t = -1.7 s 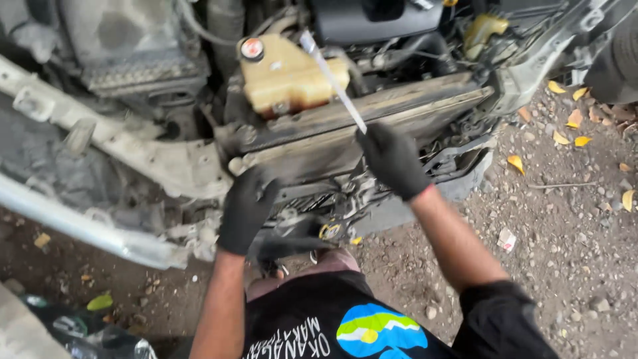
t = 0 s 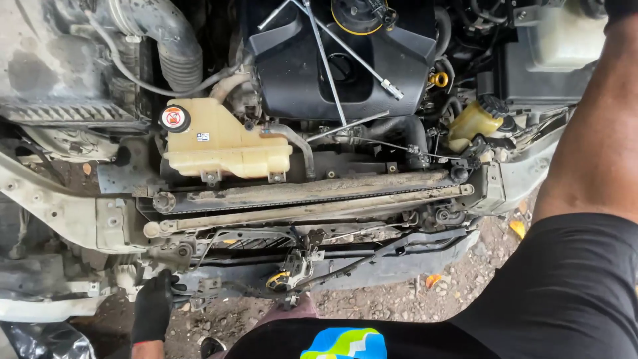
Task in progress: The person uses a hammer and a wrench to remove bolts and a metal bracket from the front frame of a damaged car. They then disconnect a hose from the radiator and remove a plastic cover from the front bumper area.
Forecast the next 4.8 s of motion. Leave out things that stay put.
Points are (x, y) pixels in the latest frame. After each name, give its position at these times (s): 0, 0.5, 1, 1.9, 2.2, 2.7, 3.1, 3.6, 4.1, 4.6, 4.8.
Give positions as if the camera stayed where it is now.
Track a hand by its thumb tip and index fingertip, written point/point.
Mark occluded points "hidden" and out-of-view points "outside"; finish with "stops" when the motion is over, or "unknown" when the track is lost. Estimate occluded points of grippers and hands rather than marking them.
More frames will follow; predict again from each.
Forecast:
wiring harness with connector: (204, 287) (206, 275) (178, 284) (173, 279) (173, 275) (171, 275) (170, 276) (169, 277) (179, 272) stops
left hand: (168, 275)/(178, 275) (180, 275)/(181, 279) (175, 281)/(184, 282) (172, 285)/(181, 287) (174, 282)/(177, 290) (170, 286)/(174, 286) (169, 286)/(175, 287) (169, 285)/(176, 284) (168, 285)/(177, 289) (165, 281)/(179, 279) (163, 282)/(178, 279)

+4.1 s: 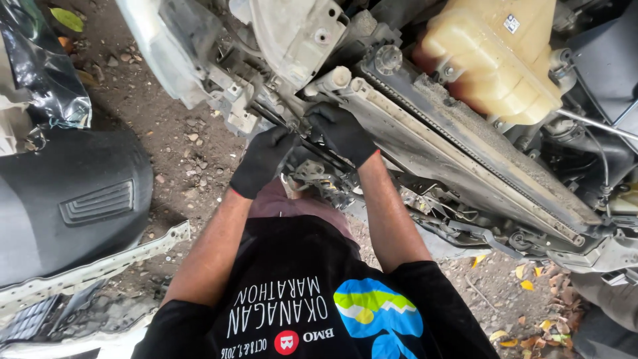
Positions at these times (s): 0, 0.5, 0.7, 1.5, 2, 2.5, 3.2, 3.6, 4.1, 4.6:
left hand: (295, 137)/(297, 146) (284, 128)/(293, 134) (284, 128)/(295, 134) (286, 126)/(295, 134) (296, 142)/(287, 124) (289, 131)/(294, 120) (290, 133)/(292, 120) (287, 131)/(288, 120) (289, 130)/(289, 121) (296, 138)/(290, 122)

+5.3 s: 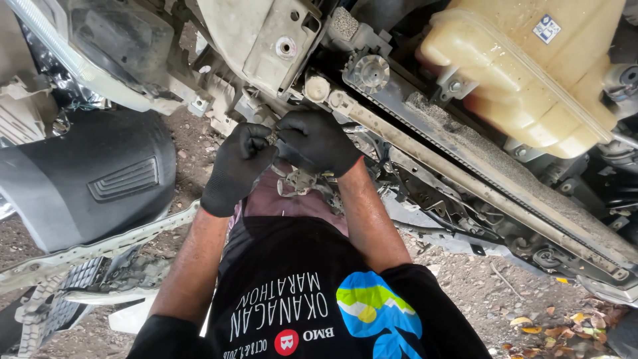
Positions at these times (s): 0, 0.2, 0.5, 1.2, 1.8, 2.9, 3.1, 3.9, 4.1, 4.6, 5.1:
left hand: (272, 151)/(267, 134) (272, 149)/(271, 133) (271, 148)/(271, 134) (276, 149)/(269, 134) (274, 149)/(268, 137) (279, 145)/(276, 152) (278, 141)/(272, 154) (259, 150)/(260, 146) (272, 159)/(264, 149) (275, 150)/(266, 152) (275, 151)/(269, 148)

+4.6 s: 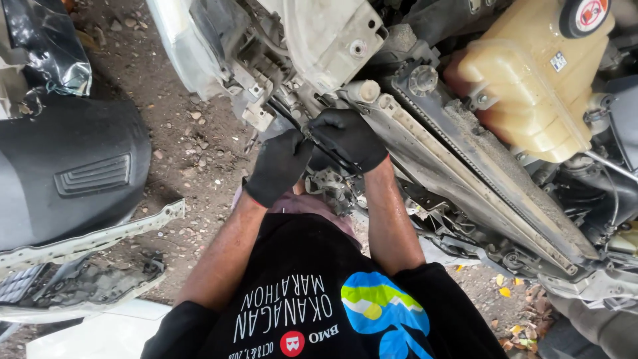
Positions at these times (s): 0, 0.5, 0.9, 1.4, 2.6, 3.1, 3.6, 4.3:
left hand: (311, 143)/(300, 145) (316, 143)/(309, 140) (315, 143)/(309, 141) (313, 145)/(309, 142) (311, 144)/(306, 142) (311, 144)/(307, 144) (310, 152)/(311, 143) (309, 136)/(318, 121)
right hand: (313, 133)/(310, 131) (324, 127)/(321, 122) (323, 131)/(321, 124) (321, 129)/(318, 124) (316, 132)/(315, 130) (315, 134)/(314, 131) (313, 134)/(311, 129) (328, 131)/(327, 121)

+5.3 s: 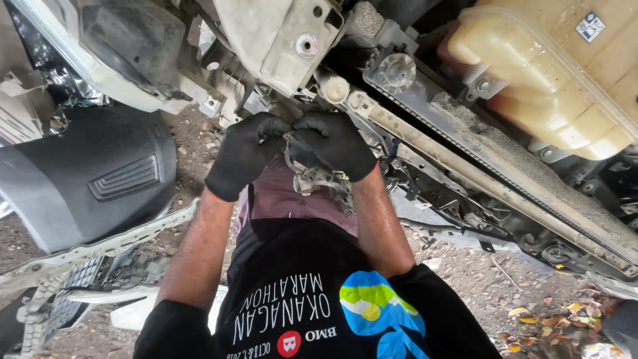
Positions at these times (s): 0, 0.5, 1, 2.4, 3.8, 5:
left hand: (283, 143)/(284, 128) (281, 142)/(284, 125) (277, 144)/(278, 128) (296, 162)/(294, 163) (287, 160)/(288, 146) (295, 137)/(284, 133)

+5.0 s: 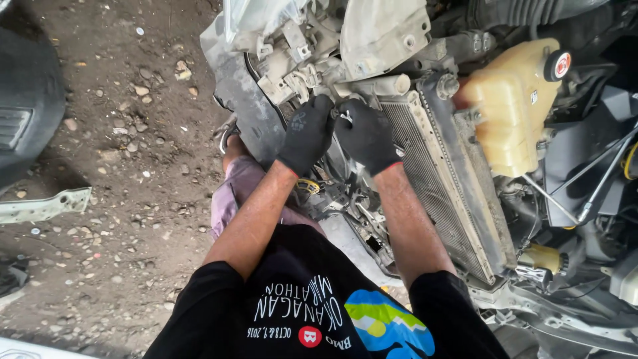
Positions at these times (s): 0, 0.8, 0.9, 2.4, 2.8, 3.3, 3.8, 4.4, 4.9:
wiring harness with connector: (335, 114) (336, 115) (334, 113) (337, 112) (336, 113) (338, 116) (333, 119) (349, 111) hidden
left hand: (331, 118)/(326, 110) (332, 121)/(332, 105) (331, 122)/(329, 104) (337, 123)/(331, 108) (333, 121)/(329, 109) (323, 112)/(336, 123) (321, 115)/(327, 124) (296, 143)/(302, 152) (308, 162)/(301, 170)
right hand: (341, 116)/(342, 107) (340, 114)/(345, 112) (337, 114)/(344, 112) (339, 112)/(347, 106) (339, 122)/(342, 113) (342, 125)/(345, 109) (342, 116)/(348, 103) (351, 117)/(341, 115) (332, 100)/(334, 119)

